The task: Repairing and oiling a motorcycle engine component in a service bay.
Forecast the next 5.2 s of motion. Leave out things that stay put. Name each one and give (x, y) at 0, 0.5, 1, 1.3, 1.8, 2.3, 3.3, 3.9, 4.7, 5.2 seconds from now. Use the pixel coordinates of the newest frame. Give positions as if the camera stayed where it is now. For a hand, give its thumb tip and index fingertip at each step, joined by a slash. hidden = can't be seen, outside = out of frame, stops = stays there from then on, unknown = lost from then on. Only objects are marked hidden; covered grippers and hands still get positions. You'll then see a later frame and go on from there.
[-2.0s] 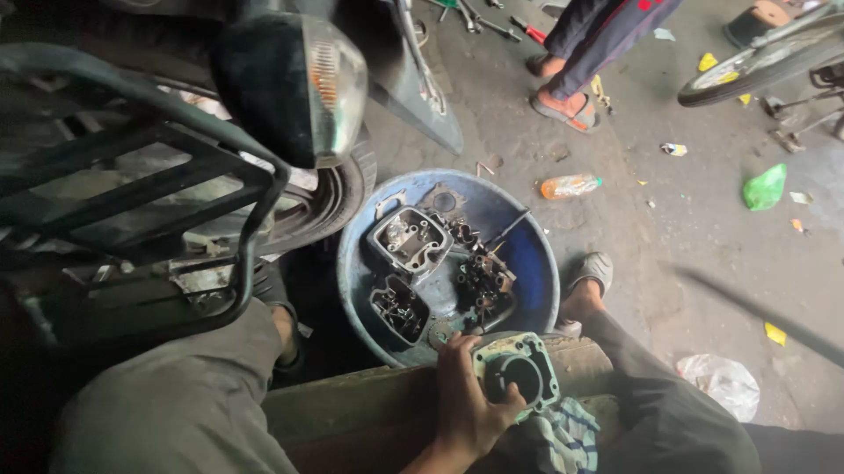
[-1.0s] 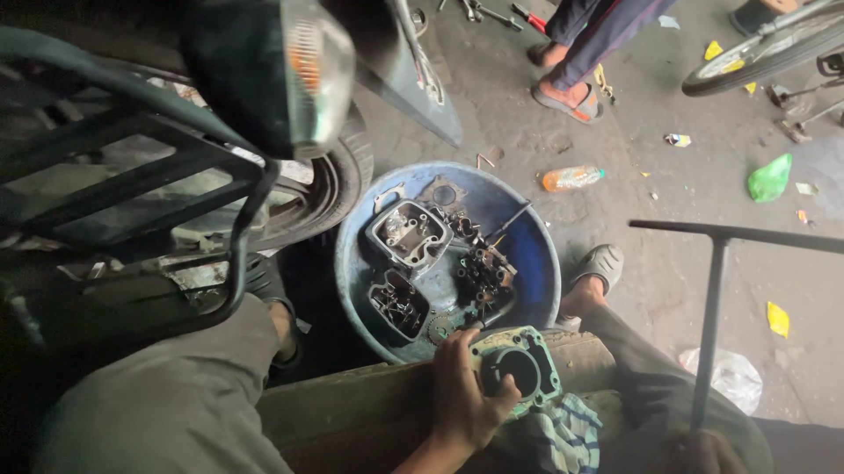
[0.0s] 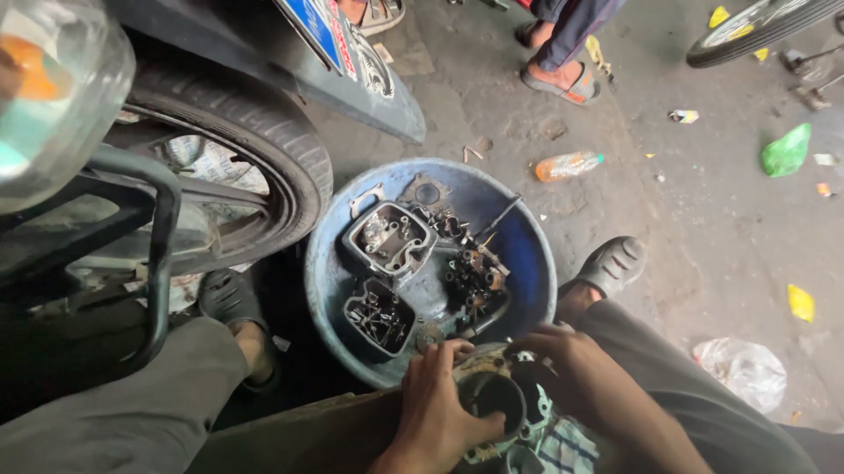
left hand: (501, 421)/(467, 344) (498, 420)/(450, 333) (503, 420)/(454, 330) (497, 409)/(454, 332) (498, 411)/(446, 318) (501, 408)/(446, 318) (501, 413)/(449, 321) (498, 409)/(451, 320) (501, 410)/(449, 320) (502, 410)/(444, 314)
right hand: (515, 355)/(504, 339) (482, 365)/(470, 353) (492, 372)/(472, 364) (516, 301)/(505, 289) (485, 353)/(477, 341) (501, 344)/(482, 333) (491, 348)/(484, 338) (523, 292)/(508, 275) (493, 340)/(473, 332) (491, 350)/(467, 349)

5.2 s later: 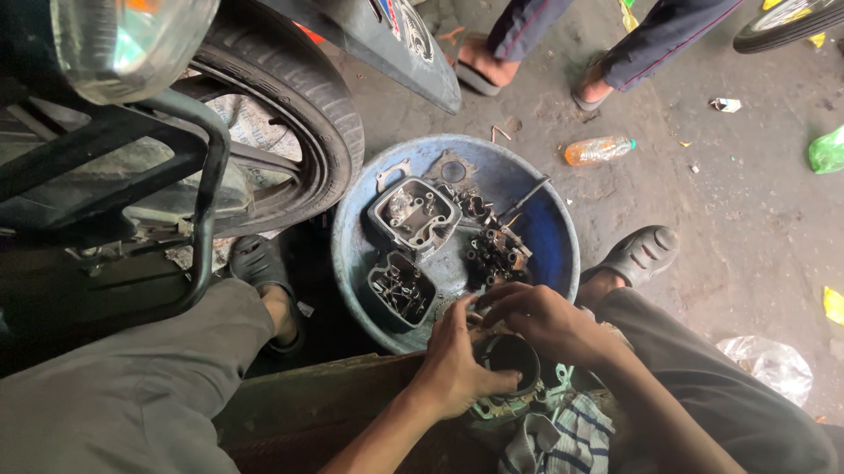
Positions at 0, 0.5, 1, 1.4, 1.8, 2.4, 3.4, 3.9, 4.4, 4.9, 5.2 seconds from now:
left hand: (517, 385)/(465, 292) (513, 386)/(462, 290) (515, 387)/(460, 289) (513, 384)/(463, 291) (511, 386)/(460, 289) (516, 386)/(465, 291) (513, 387)/(463, 294) (513, 375)/(476, 322) stops
right hand: (509, 327)/(486, 325) (501, 327)/(482, 328) (496, 336)/(484, 337) (498, 328)/(484, 324) (495, 323)/(489, 321) (490, 331)/(486, 320) (537, 291)/(527, 283) (593, 254)/(608, 237) (553, 267)/(559, 258) (549, 268)/(553, 257) (546, 268)/(550, 259)

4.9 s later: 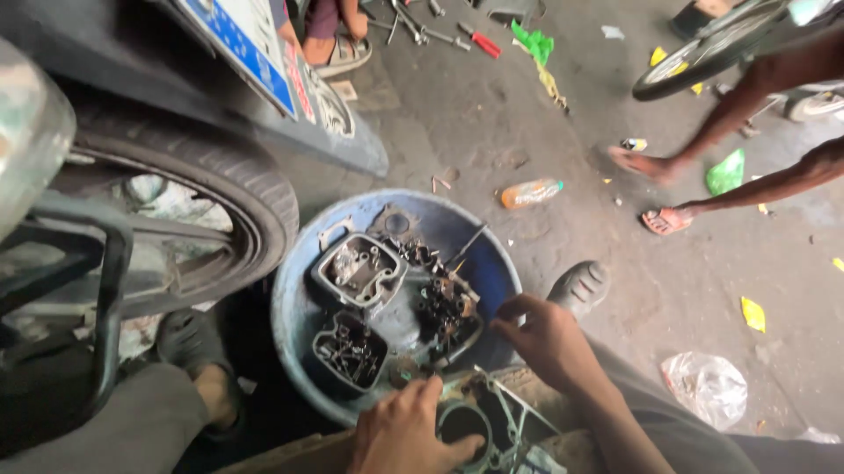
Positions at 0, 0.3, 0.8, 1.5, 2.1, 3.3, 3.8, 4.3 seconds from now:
engine cylinder block with green gasket: (473, 428) (470, 423) (477, 405) (474, 423) (468, 432) stops
left hand: (473, 444)/(437, 378) (470, 440)/(436, 380) (446, 398)/(442, 388) (481, 440)/(443, 387) (481, 456)/(436, 399) (462, 429)/(424, 378) (462, 432)/(426, 382) (463, 430)/(422, 372)
right hand: (498, 322)/(501, 309) (495, 322)/(498, 311) (494, 328)/(502, 320) (489, 331)/(495, 323) (493, 332)/(498, 321) (501, 376)/(502, 364) (475, 388)/(465, 382) (474, 378)/(467, 357)

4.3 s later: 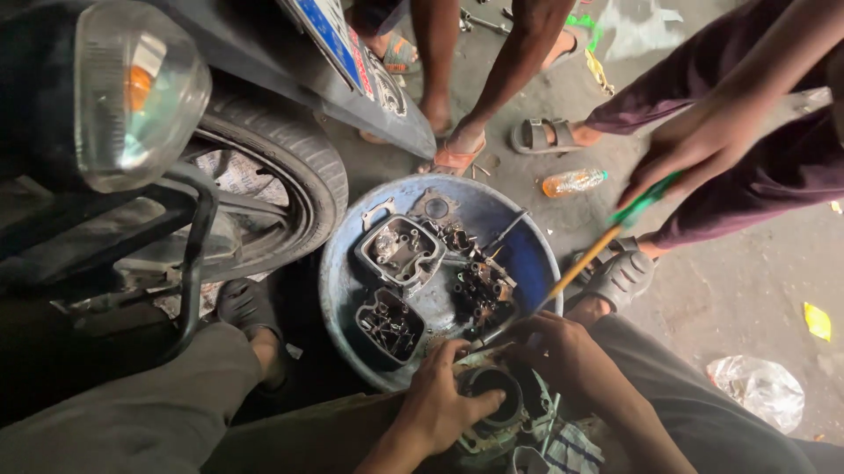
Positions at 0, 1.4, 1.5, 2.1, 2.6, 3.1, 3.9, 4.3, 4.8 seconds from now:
green-handled scraper with yellow shaft: (604, 241) (562, 263) (579, 266) (610, 268) (651, 411) (651, 406) (656, 424) (649, 411) (659, 405)
left hand: (500, 397)/(460, 343) (501, 396)/(463, 327) (502, 395)/(462, 327) (490, 393)/(467, 327) (487, 368)/(469, 326) stops
right hand: (513, 352)/(506, 331) (600, 225)/(566, 240) (619, 218)/(592, 259) (636, 235)/(619, 239) (693, 358)/(691, 400) (667, 358)/(654, 382) (644, 369)/(632, 408) (638, 363)/(632, 405) (664, 382)/(654, 419)

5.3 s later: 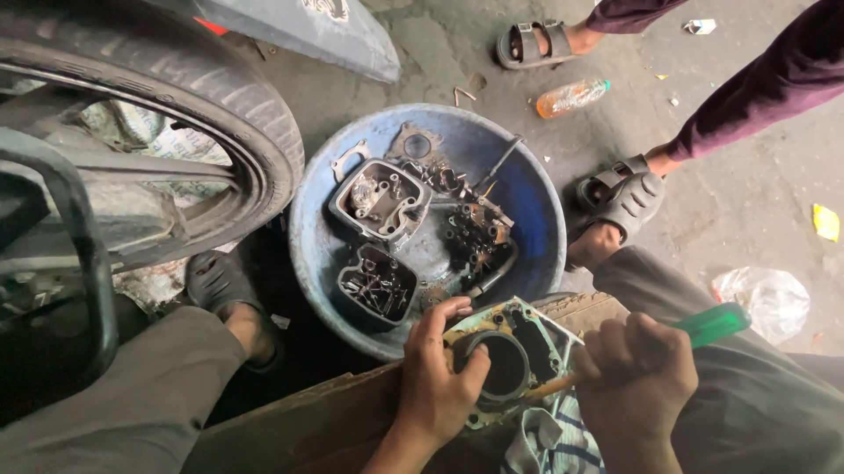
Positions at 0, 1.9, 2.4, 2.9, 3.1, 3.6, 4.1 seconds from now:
green-handled scraper with yellow shaft: (626, 355) hidden hidden (629, 444) (608, 447) (601, 438) (588, 451)
left hand: (480, 348)/(464, 303) (483, 350)/(460, 298) (488, 336)/(459, 287) (494, 333)/(473, 289) (499, 332)/(474, 287) (511, 346)/(478, 282) (454, 286)/(477, 275)

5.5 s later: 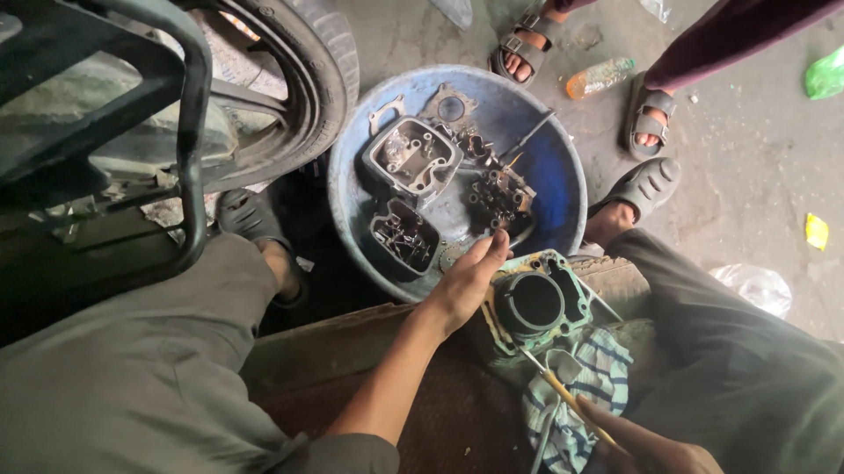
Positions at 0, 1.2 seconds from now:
right hand: (606, 448)/(590, 410) (580, 423)/(567, 375)

